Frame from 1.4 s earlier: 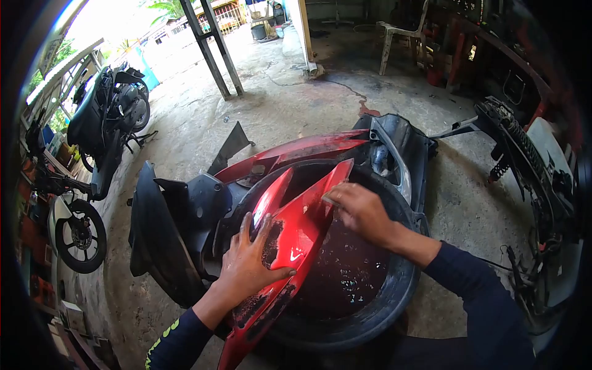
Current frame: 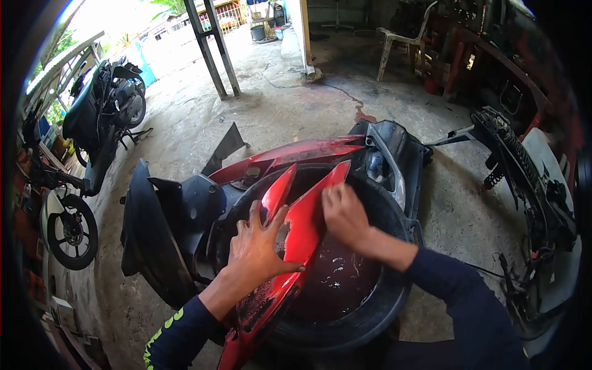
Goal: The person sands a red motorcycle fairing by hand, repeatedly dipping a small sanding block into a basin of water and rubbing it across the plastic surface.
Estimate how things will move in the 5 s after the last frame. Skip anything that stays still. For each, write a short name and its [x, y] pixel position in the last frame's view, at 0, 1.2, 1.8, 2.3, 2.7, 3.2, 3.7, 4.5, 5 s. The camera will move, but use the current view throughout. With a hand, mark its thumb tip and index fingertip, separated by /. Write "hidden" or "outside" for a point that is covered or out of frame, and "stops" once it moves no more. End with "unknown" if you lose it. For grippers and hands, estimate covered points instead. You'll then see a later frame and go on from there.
red motorcycle fairing with worn paint: [282, 257] [284, 255] [284, 254] [285, 254] [284, 253] [286, 253] [284, 257] [269, 257] [272, 256]
small dark sandpaper block: hidden hidden hidden hidden hidden hidden hidden [306, 220] [325, 208]
left hand: [301, 269]/[284, 207] [296, 268]/[281, 207] [295, 265]/[281, 202] [297, 266]/[287, 204] [296, 266]/[284, 204] [297, 267]/[281, 206] [325, 248]/[322, 197] [287, 243]/[256, 195] [289, 248]/[258, 194]
right hand: [327, 206]/[327, 190] [323, 213]/[319, 194] [320, 217]/[318, 201] [331, 199]/[329, 182] [322, 220]/[321, 205] [340, 185]/[334, 174] [356, 256]/[351, 250] [321, 226]/[305, 216] [333, 213]/[320, 203]

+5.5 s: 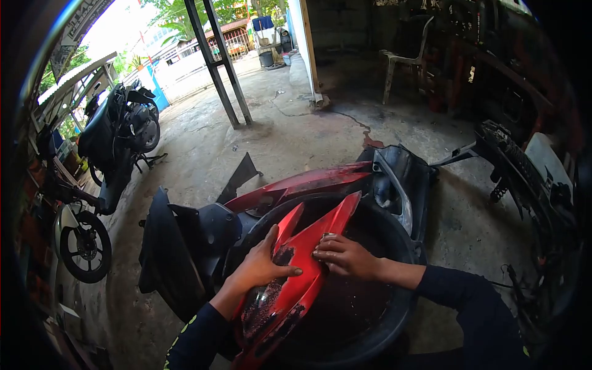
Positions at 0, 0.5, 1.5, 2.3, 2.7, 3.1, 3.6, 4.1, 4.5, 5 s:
small dark sandpaper block: [323, 244] [337, 217] hidden hidden hidden hidden [326, 240] [334, 231] [339, 225] hidden
left hand: [301, 272]/[272, 224] [303, 273]/[274, 220] [303, 271]/[274, 217] [308, 271]/[276, 219] [307, 271]/[276, 217] [308, 271]/[275, 219] [306, 266]/[272, 217] [310, 266]/[275, 215] stops
right hand: [330, 264]/[314, 255] [336, 226]/[333, 218] [332, 225]/[333, 217] [328, 254]/[332, 251] [330, 244]/[334, 242] [334, 224]/[337, 219] [324, 253]/[325, 248] [334, 225]/[336, 222] [333, 240]/[333, 236] [336, 216]/[333, 206]

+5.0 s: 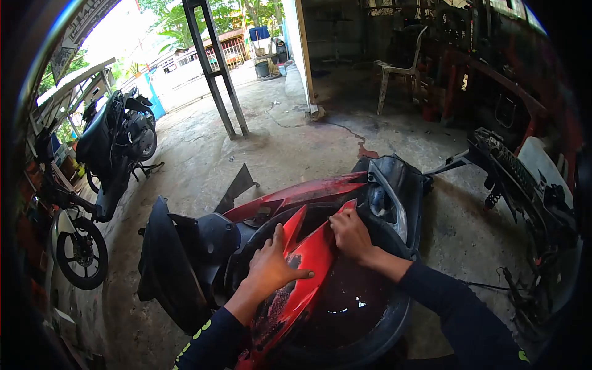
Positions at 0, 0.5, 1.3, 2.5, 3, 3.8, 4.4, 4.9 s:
small dark sandpaper block: hidden hidden hidden [329, 234] [334, 218] [338, 214] [338, 214] [325, 251]
left hand: [310, 274]/[275, 222] [309, 274]/[273, 225] [304, 271]/[271, 224] [301, 270]/[270, 228] [301, 268]/[271, 224] [302, 272]/[271, 225] [303, 270]/[273, 225] [297, 262]/[274, 230]
right hand: [333, 225]/[330, 215] [333, 233]/[330, 220] [351, 297]/[350, 289] [328, 251]/[321, 239] [333, 236]/[328, 222] [337, 227]/[331, 213] [337, 231]/[331, 217] [331, 263]/[323, 250]

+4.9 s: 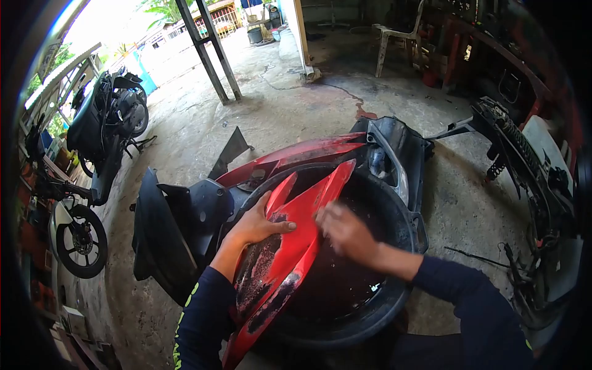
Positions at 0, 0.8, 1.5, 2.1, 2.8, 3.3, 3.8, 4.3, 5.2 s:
small dark sandpaper block: [323, 214] [320, 223] [326, 223] [331, 211] [355, 225] [299, 178] [324, 162] [349, 162] [340, 187]
right hand: [330, 228]/[321, 213] [327, 238]/[316, 222] [326, 243]/[318, 227] [336, 222]/[328, 212] [353, 216]/[349, 222] [310, 173]/[298, 170] [333, 157]/[323, 153] [353, 150]/[344, 149] [339, 182]/[342, 183]

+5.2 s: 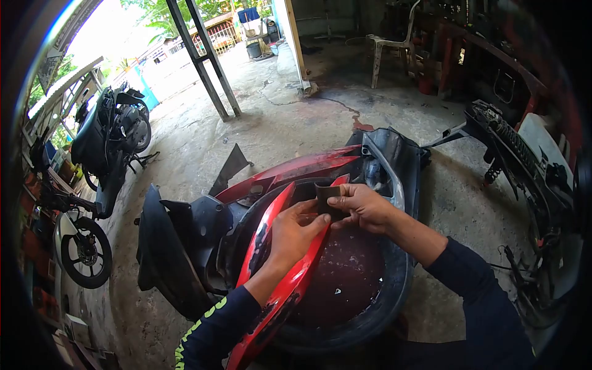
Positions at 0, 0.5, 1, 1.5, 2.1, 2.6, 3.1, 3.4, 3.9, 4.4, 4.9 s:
small dark sandpaper block: [329, 201] [327, 202] [323, 210] [319, 218] [316, 221] [320, 206] [331, 196] [328, 196] [324, 210] [318, 220] [332, 192]
left hand: [324, 214]/[314, 200] [318, 218]/[311, 201] [287, 264]/[252, 221] [290, 259]/[257, 219] [288, 258]/[258, 218] [288, 256]/[260, 218] [289, 258]/[261, 218] stops
right hand: [328, 196]/[331, 198] [324, 202]/[322, 185] [332, 218]/[320, 210] [326, 229]/[314, 224] [322, 236]/[313, 230] [325, 218]/[318, 213] [332, 201]/[326, 193] [331, 202]/[323, 194] [330, 217]/[323, 211] [326, 232]/[316, 228] [337, 199]/[330, 195]

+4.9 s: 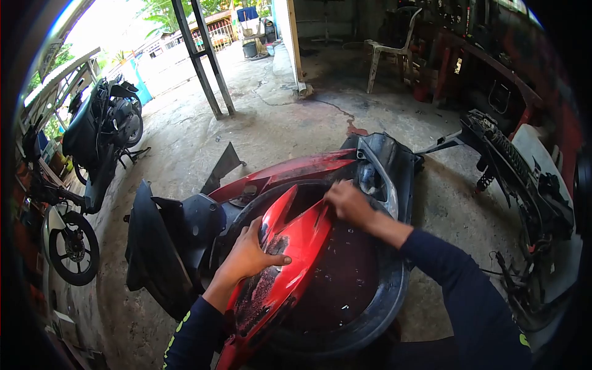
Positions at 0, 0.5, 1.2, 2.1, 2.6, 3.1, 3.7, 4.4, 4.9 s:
small dark sandpaper block: [329, 195] [335, 192] [314, 233] [312, 223] [329, 207] [322, 208] [324, 213] [332, 201] [330, 197]
right hand: [334, 202]/[328, 197] [337, 195]/[330, 189] [319, 246]/[307, 239] [318, 222]/[312, 218] [337, 208]/[328, 200] [334, 220]/[325, 211] [328, 220]/[324, 214] [327, 216]/[327, 207] [324, 210]/[325, 203]

